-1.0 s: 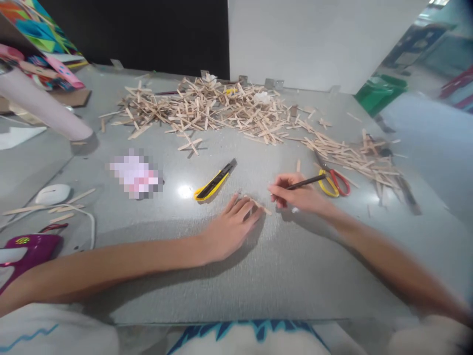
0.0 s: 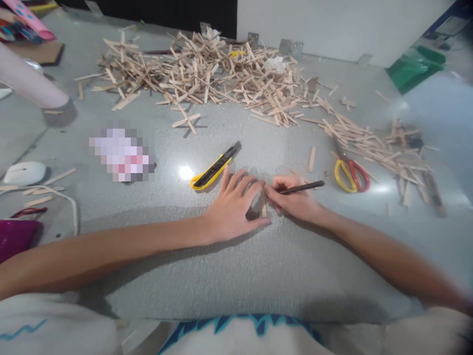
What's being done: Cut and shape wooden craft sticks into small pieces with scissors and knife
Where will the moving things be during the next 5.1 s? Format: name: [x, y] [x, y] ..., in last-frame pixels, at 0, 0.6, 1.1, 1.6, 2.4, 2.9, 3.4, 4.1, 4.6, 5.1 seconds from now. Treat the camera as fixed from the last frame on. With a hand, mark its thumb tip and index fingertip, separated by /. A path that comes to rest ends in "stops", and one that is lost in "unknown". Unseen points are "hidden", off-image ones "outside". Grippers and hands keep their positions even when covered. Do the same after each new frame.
black pen: [299, 188] [340, 160] [323, 153] [320, 165] [316, 180] [307, 196] [305, 203] [380, 194] [401, 190] [402, 197]
wooden craft stick: [264, 204] [263, 206] [263, 206] [263, 206] [262, 207] [252, 227] [237, 216] [266, 169] [263, 120] [284, 203]
left hand: [270, 223]/[265, 189] [265, 185]/[272, 181] [226, 12]/[285, 53] [231, 12]/[286, 66] [264, 234]/[262, 228] [233, 224]/[237, 229] [211, 219]/[224, 221] [257, 164]/[256, 170] [264, 139]/[262, 128] [271, 199]/[269, 203]
right hand: [259, 187]/[276, 201] [333, 119]/[296, 152] [330, 114]/[310, 97] unknown

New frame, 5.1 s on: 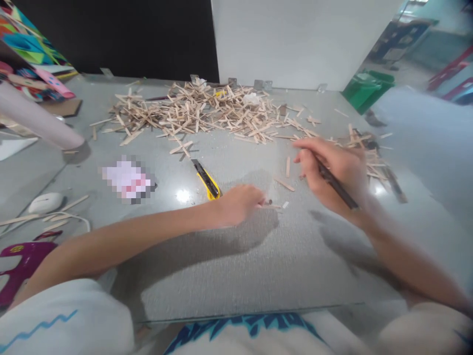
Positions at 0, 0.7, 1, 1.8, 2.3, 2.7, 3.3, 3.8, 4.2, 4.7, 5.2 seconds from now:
black pen: [333, 182] [290, 187] [282, 188] [277, 200] stops
wooden craft stick: [269, 206] [241, 201] [250, 218] [249, 214] stops
left hand: [258, 204]/[257, 208] [240, 216]/[243, 214] [246, 230]/[254, 231] [237, 233]/[251, 229] [238, 233]/[253, 221] [244, 231]/[252, 227] [244, 231]/[253, 225] [245, 232]/[253, 228] [238, 228]/[245, 221] [243, 232]/[251, 228] [243, 231]/[251, 228]
right hand: [302, 153]/[289, 155] [254, 194]/[266, 197] [249, 197]/[263, 204] [247, 201]/[262, 210] stops

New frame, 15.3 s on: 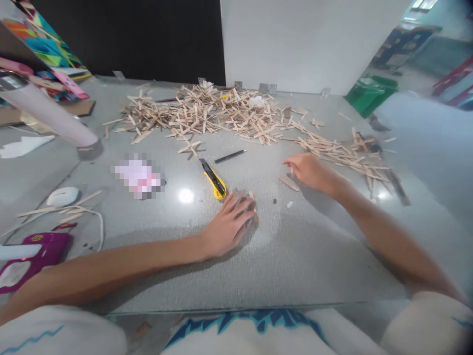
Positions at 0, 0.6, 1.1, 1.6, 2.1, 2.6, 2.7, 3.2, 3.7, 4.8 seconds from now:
yellow utility knife: [214, 179] [211, 184] [292, 177] [291, 192] [290, 177] [293, 186] [292, 190] [291, 208] stops
left hand: [242, 223]/[255, 217] [242, 221]/[256, 217] [245, 224]/[255, 219] [249, 227]/[261, 215] [250, 231]/[261, 215] [256, 232]/[259, 207] [254, 233]/[259, 209] [253, 236]/[263, 209] [253, 235]/[265, 209] [256, 235]/[267, 216]
right hand: [292, 167]/[281, 167] [223, 170]/[212, 172] [271, 176]/[273, 178] [267, 181]/[266, 178] [270, 177]/[266, 185] [262, 184]/[270, 189] [263, 187]/[262, 192] [259, 198]/[262, 206] stops

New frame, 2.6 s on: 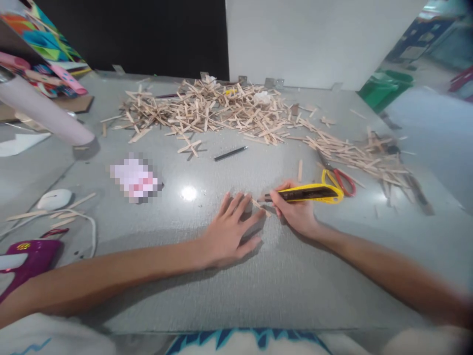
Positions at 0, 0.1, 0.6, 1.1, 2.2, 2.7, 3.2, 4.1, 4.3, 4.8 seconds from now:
yellow utility knife: [305, 194] [303, 198] [301, 219] [299, 216] [298, 219] stops
left hand: [260, 240]/[264, 212] [258, 242]/[263, 214] [257, 245]/[268, 215] [257, 244]/[271, 215] [260, 244]/[273, 223] [259, 244]/[275, 221] [259, 247]/[271, 224] [259, 248]/[273, 222] stops
right hand: [268, 190]/[276, 195] [269, 193]/[268, 197] [264, 205]/[268, 213] [264, 205]/[266, 212] [263, 207]/[266, 215] [265, 207]/[269, 216] [264, 208]/[264, 212] [263, 207]/[266, 215] stops

